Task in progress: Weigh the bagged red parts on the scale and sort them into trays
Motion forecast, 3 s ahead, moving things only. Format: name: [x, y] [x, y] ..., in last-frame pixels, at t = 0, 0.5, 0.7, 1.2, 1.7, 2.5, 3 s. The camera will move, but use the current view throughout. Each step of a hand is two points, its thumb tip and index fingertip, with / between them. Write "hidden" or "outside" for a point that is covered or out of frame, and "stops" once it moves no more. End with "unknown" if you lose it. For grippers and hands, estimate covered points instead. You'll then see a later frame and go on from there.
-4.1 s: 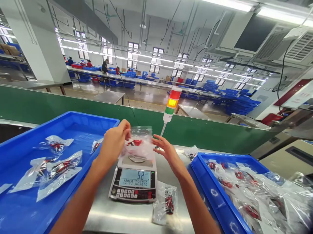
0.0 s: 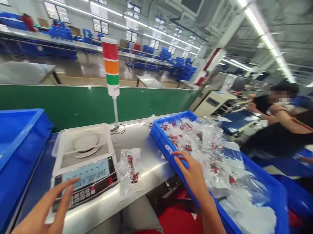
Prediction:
clear bag of red parts: hidden hidden [189, 122] [130, 174] [104, 181] [78, 138] [81, 138]
right hand: [176, 158]/[173, 156] [188, 126]/[190, 128] [189, 117]/[189, 118] [146, 166]/[150, 164] [115, 173]/[118, 172] [100, 129]/[101, 128] [111, 129]/[113, 128]

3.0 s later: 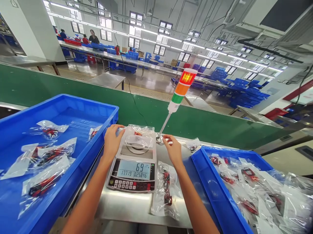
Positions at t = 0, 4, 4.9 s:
clear bag of red parts: [139, 136] outside [144, 134]

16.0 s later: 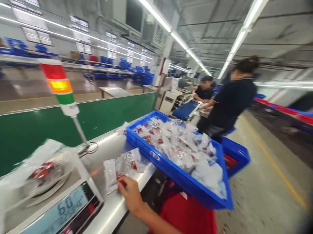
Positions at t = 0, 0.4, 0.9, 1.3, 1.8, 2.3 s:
clear bag of red parts: hidden hidden hidden [174, 146] [130, 148] outside
right hand: [118, 182]/[115, 186] [115, 191]/[114, 193] [174, 146]/[172, 145] [174, 139]/[180, 144] [128, 147]/[134, 148] outside

